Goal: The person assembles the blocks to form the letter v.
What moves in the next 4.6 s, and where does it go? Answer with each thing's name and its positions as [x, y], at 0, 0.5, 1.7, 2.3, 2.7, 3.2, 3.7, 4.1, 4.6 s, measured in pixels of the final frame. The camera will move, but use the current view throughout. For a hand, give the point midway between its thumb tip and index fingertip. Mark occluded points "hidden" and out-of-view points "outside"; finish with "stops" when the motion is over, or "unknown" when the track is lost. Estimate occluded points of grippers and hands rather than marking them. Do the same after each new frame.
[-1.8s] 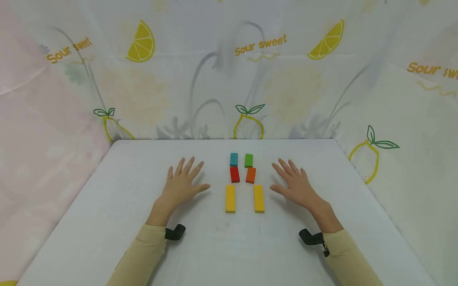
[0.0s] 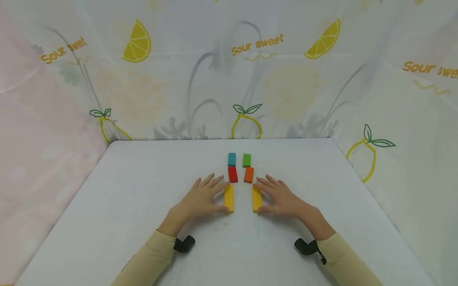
left hand: [226, 197] [227, 202] [227, 202] [228, 199] [231, 200] stops

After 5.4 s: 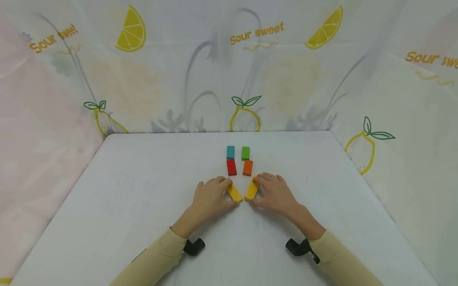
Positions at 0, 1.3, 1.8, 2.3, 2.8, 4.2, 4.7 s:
left hand: [231, 196] [231, 195] [231, 195] [230, 196] [231, 195] [241, 206] [245, 212]
right hand: [248, 192] [247, 193] [247, 194] [247, 195] [248, 192] [250, 184] [253, 181]

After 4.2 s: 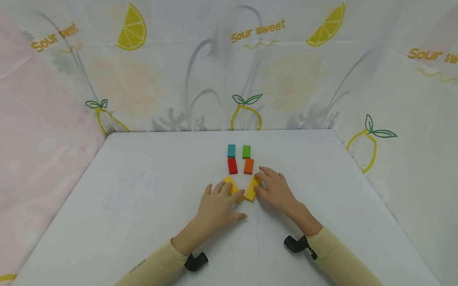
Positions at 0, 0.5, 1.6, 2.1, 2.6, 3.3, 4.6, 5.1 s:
orange block: [248, 167] [248, 167] [248, 167] [248, 167] [248, 166] [248, 166] [259, 161] [262, 164]
left hand: [241, 204] [246, 211] stops
right hand: [251, 183] [254, 179] [250, 170] [244, 169] [245, 170] [245, 170] [255, 163] [258, 166]

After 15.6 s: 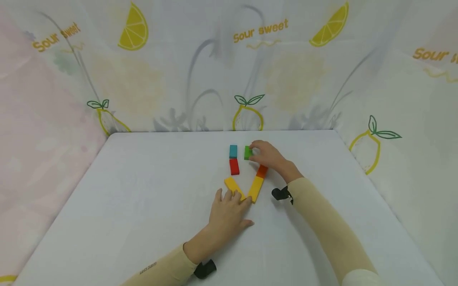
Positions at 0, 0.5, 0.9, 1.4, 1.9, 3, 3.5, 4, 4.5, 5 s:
green block: [248, 153] [249, 153] [248, 154] [249, 153] [249, 154] [254, 155] [259, 155] [263, 156] [266, 156] [268, 157]
right hand: [246, 154] [245, 154] [244, 155] [245, 155] [245, 156] [251, 156] [256, 157] [260, 158] [263, 159] [265, 160]

